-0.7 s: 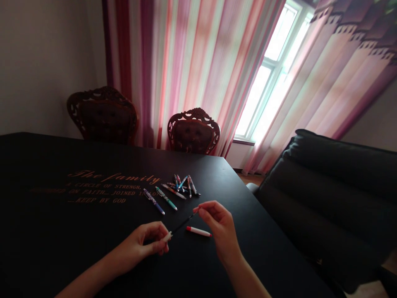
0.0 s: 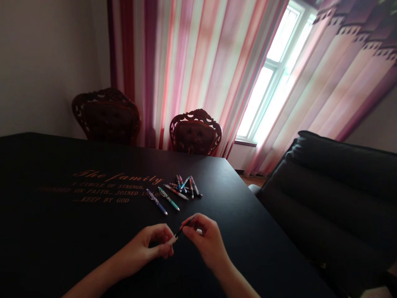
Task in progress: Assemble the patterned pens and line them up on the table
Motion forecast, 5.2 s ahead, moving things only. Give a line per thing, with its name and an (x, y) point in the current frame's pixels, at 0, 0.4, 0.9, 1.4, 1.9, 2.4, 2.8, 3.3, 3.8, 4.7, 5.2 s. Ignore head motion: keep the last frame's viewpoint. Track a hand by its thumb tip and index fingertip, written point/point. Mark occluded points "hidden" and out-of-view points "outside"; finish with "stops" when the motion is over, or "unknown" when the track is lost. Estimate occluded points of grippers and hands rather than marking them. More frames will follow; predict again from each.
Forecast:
white pen with red ends: (172, 240) (170, 236) (163, 230) (163, 233) (172, 237) (173, 235) (172, 234) (172, 234) (172, 233) (160, 247) (173, 227)
white pen grip section: (199, 231) (199, 232) (209, 213) (205, 217) (187, 231) (187, 232) (186, 232) (183, 233) (185, 232) (177, 243) (189, 227)
left hand: (176, 246)/(174, 248) (174, 239)/(172, 241) (166, 233)/(166, 233) (167, 235)/(166, 236) (170, 243)/(170, 242) (168, 242)/(169, 240) (165, 240)/(166, 239) (165, 239)/(167, 237) (166, 239)/(166, 237) (133, 198)/(154, 202) (161, 219)/(164, 228)
right hand: (183, 228)/(183, 226) (188, 238)/(188, 224) (207, 214)/(206, 214) (204, 219)/(202, 217) (184, 234)/(185, 233) (183, 237)/(186, 234) (184, 235)/(187, 236) (185, 233)/(186, 234) (184, 234)/(185, 233) (174, 246)/(178, 242) (186, 230)/(188, 228)

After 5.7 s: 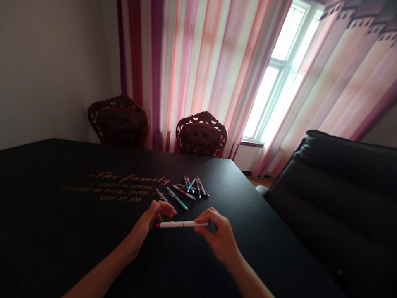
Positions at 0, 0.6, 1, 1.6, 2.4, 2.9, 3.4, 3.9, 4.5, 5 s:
white pen with red ends: (182, 224) (171, 239) (217, 204) (297, 283) outside (311, 295) (303, 235) stops
white pen grip section: (196, 223) (186, 237) (231, 210) outside outside outside (311, 265) stops
blue patterned pen: (163, 197) (163, 197) (163, 197) (163, 197) (163, 197) (163, 197) (163, 197) (163, 201) (180, 224) (181, 221)
blue pen grip section: (172, 208) (172, 208) (172, 208) (172, 208) (172, 208) (172, 208) (172, 208) (169, 207) (192, 226) (190, 224)
left hand: (158, 201)/(173, 212) (154, 199)/(174, 208) (148, 195)/(161, 200) (153, 200)/(160, 204) (162, 204)/(164, 207) (161, 208)/(165, 210) (165, 212)/(166, 212) (160, 213)/(163, 206) (170, 221)/(168, 233) (171, 220)/(167, 233)
right hand: (194, 227)/(196, 225) (182, 244)/(185, 241) (223, 211)/(225, 211) (293, 291)/outside (297, 291)/(297, 295) (293, 291)/(293, 295) (216, 243)/(215, 239) (177, 209)/(174, 210) (191, 222)/(190, 228) (194, 224)/(192, 223)

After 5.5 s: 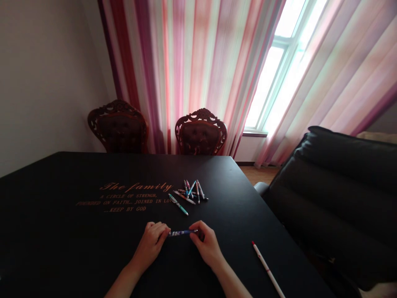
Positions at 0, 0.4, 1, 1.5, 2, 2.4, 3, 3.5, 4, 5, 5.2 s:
blue patterned pen: (178, 233) (178, 236) (174, 232) (169, 245) (160, 247) (155, 248) stops
blue pen grip section: (189, 232) (189, 237) (208, 229) (214, 246) (207, 244) (213, 238) (196, 258) (194, 262) (193, 274) (184, 262) (184, 282)
dark pen refill: hidden hidden (189, 231) (198, 240) (194, 246) (191, 252) stops
left hand: (171, 229)/(169, 238) (172, 231)/(170, 241) (170, 229)/(169, 233) (167, 246)/(168, 245) (181, 256)/(183, 256) (179, 254)/(178, 255) (194, 278)/(196, 249) (196, 286)/(194, 257) (195, 294)/(193, 260) (183, 262)/(182, 266) (183, 271)/(177, 284)
right hand: (191, 232)/(191, 231) (191, 231)/(189, 232) (202, 231)/(200, 230) (208, 245)/(207, 244) (203, 245)/(202, 243) (208, 240)/(208, 238) (194, 257)/(194, 260) (191, 263)/(192, 268) (192, 254)/(188, 265) (189, 258)/(198, 278) (192, 281)/(199, 294)

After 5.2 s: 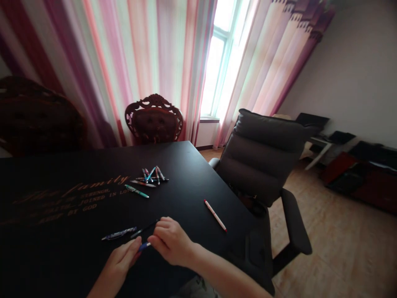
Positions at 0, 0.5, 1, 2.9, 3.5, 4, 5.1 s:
blue pen grip section: (144, 246) (141, 228) (144, 216) (154, 214) (154, 220) (154, 219) (169, 204)
dark pen refill: (145, 228) (145, 228) (145, 228) hidden hidden hidden (155, 210)
left hand: (141, 239)/(138, 253) (142, 227)/(143, 224) (141, 218)/(144, 216) (149, 216)/(149, 222) (144, 224)/(146, 215) (147, 221)/(150, 215) (148, 217)/(148, 219)
right hand: (149, 241)/(157, 247) (175, 205)/(176, 208) (172, 210)/(170, 210) (162, 208)/(161, 215) (162, 218)/(161, 211) (161, 216)/(157, 217) (167, 205)/(165, 205)

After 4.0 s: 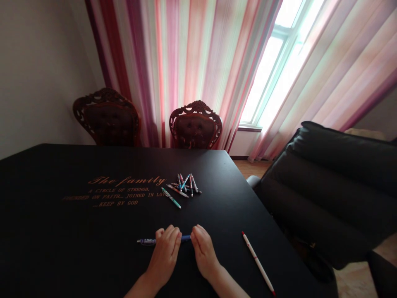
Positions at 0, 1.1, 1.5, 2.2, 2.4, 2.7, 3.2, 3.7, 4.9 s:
blue patterned pen: (148, 242) (148, 242) (148, 242) (155, 240) (156, 237) (161, 238) (179, 240) (178, 236) (173, 247)
blue pen grip section: (185, 238) (204, 226) (199, 230) (203, 228) (201, 230) (199, 231) (189, 239) (188, 235) (188, 242)
dark pen refill: hidden (189, 231) (186, 233) (184, 231) (181, 234) (179, 234) hidden hidden hidden
left hand: (178, 238)/(182, 230) (180, 234)/(180, 236) (183, 235)/(181, 238) (157, 237)/(160, 233) (154, 240)/(156, 240) (160, 240)/(160, 240) (175, 242)/(174, 242) (174, 239)/(173, 239) (146, 220)/(167, 215)
right hand: (193, 237)/(188, 235) (201, 227)/(199, 226) (196, 231)/(194, 230) (199, 229)/(198, 227) (197, 231)/(195, 229) (195, 231)/(194, 229) (190, 232)/(193, 250) (192, 234)/(193, 238) (184, 242)/(185, 240)

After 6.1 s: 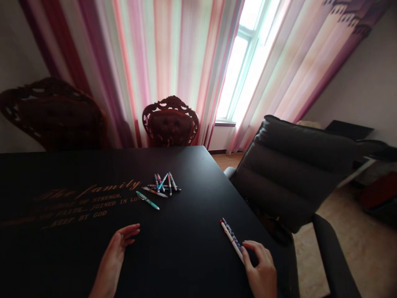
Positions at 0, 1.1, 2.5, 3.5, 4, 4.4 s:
blue patterned pen: (234, 238) (226, 237) stops
red patterned pen: (155, 192) (154, 214) (158, 225) (157, 227) (145, 234) (144, 231)
translucent pen grip with refill: hidden (165, 215) (167, 222) (171, 223) (181, 220) (177, 222)
left hand: (121, 233)/(133, 228) (131, 237)/(123, 220) (149, 224)/(151, 230) (146, 226)/(148, 234) (147, 235)/(148, 234) (143, 232)/(145, 230)
right hand: (242, 248)/(243, 247) (170, 213)/(171, 224) (169, 220)/(171, 218) (167, 226)/(170, 224) (185, 210)/(187, 215) (184, 211)/(185, 215)

